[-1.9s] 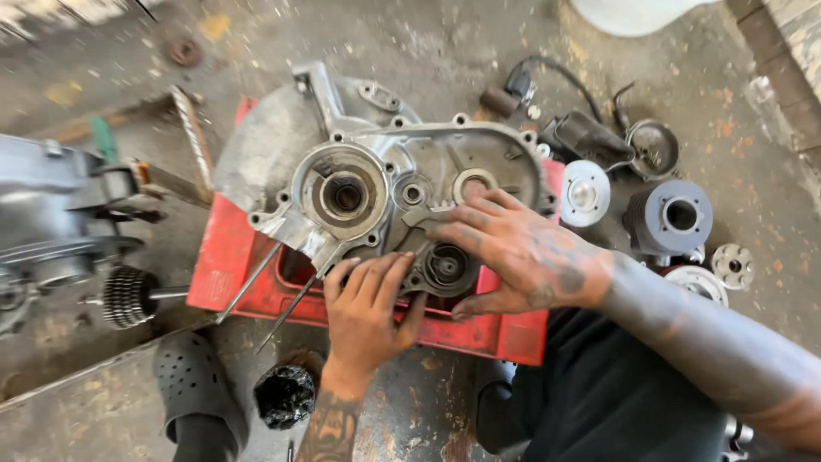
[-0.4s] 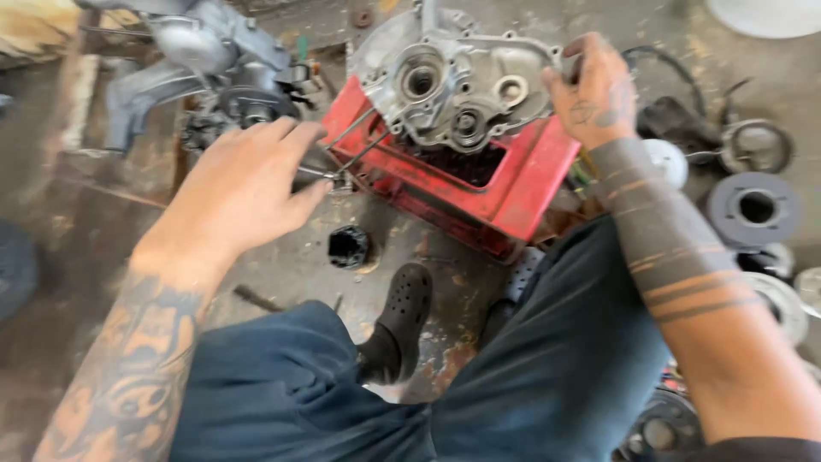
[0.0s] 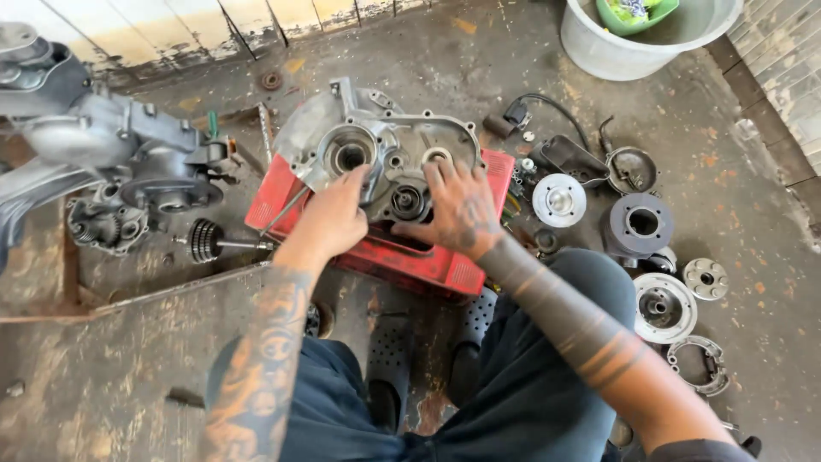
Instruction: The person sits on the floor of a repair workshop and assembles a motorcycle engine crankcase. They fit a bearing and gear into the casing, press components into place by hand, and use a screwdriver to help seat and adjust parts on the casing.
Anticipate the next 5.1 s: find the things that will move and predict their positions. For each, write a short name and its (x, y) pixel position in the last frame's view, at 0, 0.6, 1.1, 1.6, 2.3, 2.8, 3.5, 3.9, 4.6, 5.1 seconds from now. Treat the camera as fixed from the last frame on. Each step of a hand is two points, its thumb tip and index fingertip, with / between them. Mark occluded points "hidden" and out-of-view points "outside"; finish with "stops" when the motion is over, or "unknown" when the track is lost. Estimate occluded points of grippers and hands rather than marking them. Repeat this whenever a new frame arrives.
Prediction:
silver crankcase half: (378, 154) (386, 152) (381, 159) (380, 165) (383, 168) (386, 170) (399, 154) (406, 149) stops
kickstart sector gear with coil spring: (407, 196) (425, 199) (427, 205) (423, 208) (426, 206) (429, 208) (438, 205) (435, 204) (439, 201) (438, 197)
left hand: (354, 216)/(366, 170) (400, 243)/(399, 177) (408, 216)/(400, 182) (397, 205)/(398, 208) (397, 206)/(395, 205) (394, 202)/(392, 205) (426, 239)/(422, 174) (443, 228)/(442, 182) (444, 228)/(440, 175) (447, 220)/(439, 178)
right hand: (397, 233)/(425, 167) (403, 204)/(431, 185) (394, 203)/(417, 190) (394, 210)/(410, 193) (399, 222)/(411, 202) (405, 221)/(417, 199) (461, 229)/(479, 165) (459, 227)/(473, 181) (462, 226)/(469, 184) (551, 213)/(565, 180)

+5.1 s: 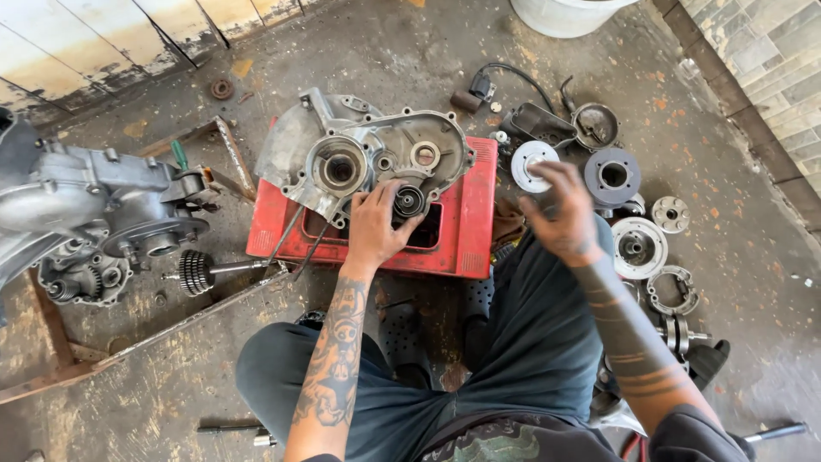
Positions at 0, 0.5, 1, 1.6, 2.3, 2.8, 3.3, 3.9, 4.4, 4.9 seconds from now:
silver crankcase half: (368, 162) (351, 155) (365, 152) (356, 149) (352, 152) (373, 133) (357, 119) (381, 166) (363, 169) (360, 177)
kickstart sector gear with coil spring: (409, 198) (391, 199) (402, 191) (400, 192) (379, 188) (395, 173) (381, 167) (428, 207) (405, 211) (398, 224)
yellow and black screwdriver: hidden (529, 234) (529, 234) (529, 234) (529, 234) (529, 234) (529, 234) (528, 252) (556, 244) (617, 226)
left hand: (423, 221)/(407, 183) (407, 218)/(395, 184) (420, 209)/(398, 176) (415, 210)/(397, 173) (393, 205)/(379, 171) (412, 190)/(399, 152) (395, 191)/(389, 153) (430, 235)/(433, 182) (418, 236)/(408, 194) (487, 308)/(460, 248)
right hand: (519, 201)/(527, 169) (605, 276)/(609, 266) (507, 315)/(503, 301) (515, 234)/(519, 207) (516, 300)/(508, 296) (491, 332)/(492, 325) (503, 309)/(522, 286) (503, 251)/(512, 246) (537, 248)/(555, 237) (609, 226)/(644, 209)

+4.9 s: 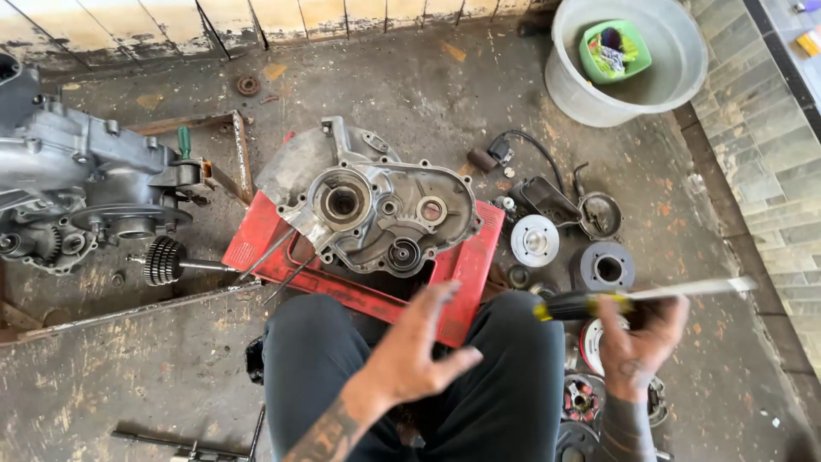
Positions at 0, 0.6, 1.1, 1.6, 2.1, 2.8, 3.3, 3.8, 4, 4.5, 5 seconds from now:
silver crankcase half: (372, 200) (372, 200) (372, 200) (372, 200) (372, 200) (382, 193) (382, 209) (387, 210) (389, 210) (386, 207) (381, 203)
kickstart sector gear with coil spring: (404, 249) (406, 242) (406, 231) (406, 229) (409, 223) (412, 231) (408, 241) (409, 247) (412, 247) (422, 251) (422, 251)
yellow and black screwdriver: (616, 303) (323, 271) (337, 212) (314, 168) (278, 146) (332, 136) (321, 145) (323, 149) (324, 151) (323, 155) (382, 268)
left hand: (472, 354)/(458, 287) (302, 342)/(289, 305) (315, 324)/(312, 289) (308, 286)/(305, 259) (305, 189)/(280, 180) (348, 170)/(312, 156) (342, 175)/(312, 160) unknown
right hand: (607, 300)/(643, 292) (371, 261)/(421, 230) (386, 235)/(408, 219) (389, 240)/(409, 227) (379, 235)/(421, 209) (388, 232)/(410, 222) (389, 249)/(403, 234) (392, 254)/(402, 237) (393, 254)/(406, 232) (438, 284)/(467, 237) (416, 303)/(453, 250)

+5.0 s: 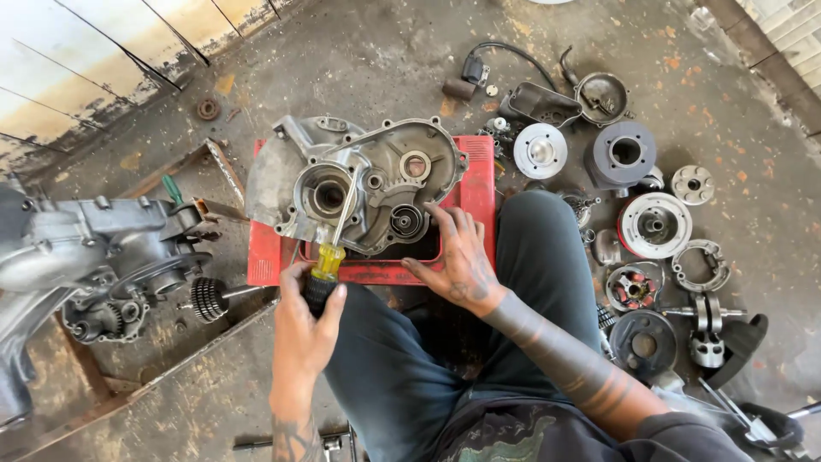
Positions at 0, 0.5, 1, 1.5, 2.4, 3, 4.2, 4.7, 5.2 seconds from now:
kickstart sector gear with coil spring: (407, 216) (407, 216) (389, 215) (392, 215) (395, 214) (400, 216) (395, 215) (397, 210) (395, 207)
yellow and black screwdriver: (328, 259) (476, 241) (468, 256) (442, 199) (396, 135) (381, 146) (396, 131) (386, 140) (375, 139)
left hand: (344, 288)/(312, 265) (416, 311)/(394, 263) (394, 244)/(388, 199) (401, 237)/(384, 196) (401, 238)/(386, 204) (406, 238)/(391, 204) (398, 207)/(391, 199) (392, 194)/(391, 191) (349, 201)/(362, 165)
right hand: (406, 268)/(424, 207) (471, 257)/(463, 220) (475, 268)/(453, 243) (433, 199)/(435, 198) (382, 174)/(393, 156) (355, 187)/(368, 188) (376, 180)/(381, 163) (345, 100)/(343, 29) (357, 90)/(355, 74)

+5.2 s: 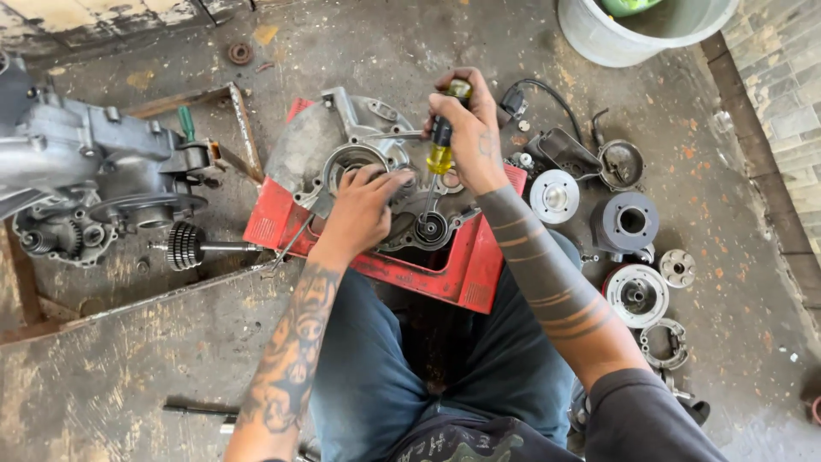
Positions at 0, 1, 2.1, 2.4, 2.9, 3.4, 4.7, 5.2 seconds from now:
yellow and black screwdriver: (440, 154) (501, 157) (497, 202) (496, 208) (480, 211) (488, 218) stops
left hand: (385, 205)/(410, 173) (416, 256)/(406, 202) (434, 254)/(432, 184) (426, 262)/(400, 190) (428, 250)/(392, 187) (410, 258)/(415, 182) (422, 247)/(414, 208) (432, 240)/(416, 201)
right hand: (438, 100)/(441, 84) (523, 100)/(532, 77) (452, 209)/(432, 177) (450, 217)/(428, 178) (439, 221)/(421, 177) (440, 229)/(424, 179) (442, 239)/(422, 173) (444, 237)/(422, 173)

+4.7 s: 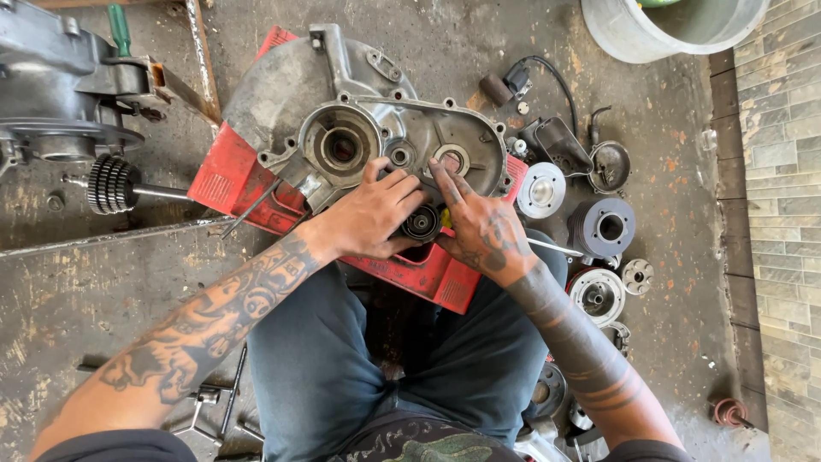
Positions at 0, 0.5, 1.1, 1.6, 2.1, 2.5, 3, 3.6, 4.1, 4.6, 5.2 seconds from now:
kickstart sector gear with coil spring: (421, 217) (420, 213) (423, 212) (423, 210) (427, 211) (427, 208) (430, 206) (424, 202) (419, 200) (419, 204) (421, 211)
yellow and black screwdriver: (494, 231) (490, 227) (497, 228) (568, 191) (484, 250) (474, 244) (480, 240) (490, 230) stops
left hand: (418, 245)/(418, 200) (432, 241)/(422, 193) (435, 238)/(422, 190) (431, 239)/(427, 191) (438, 238)/(434, 192) (439, 236)/(433, 189) (443, 234)/(434, 187) (403, 233)/(429, 184) (396, 229)/(426, 180) (393, 237)/(421, 184) (403, 211)/(412, 200)
right hand: (443, 241)/(436, 162) (446, 240)/(436, 162) (449, 237)/(437, 165) (528, 193)/(541, 144) (531, 214)/(538, 215) (499, 212)/(514, 212) (472, 237)/(530, 201) (404, 221)/(435, 188) (405, 220)/(431, 191) stops

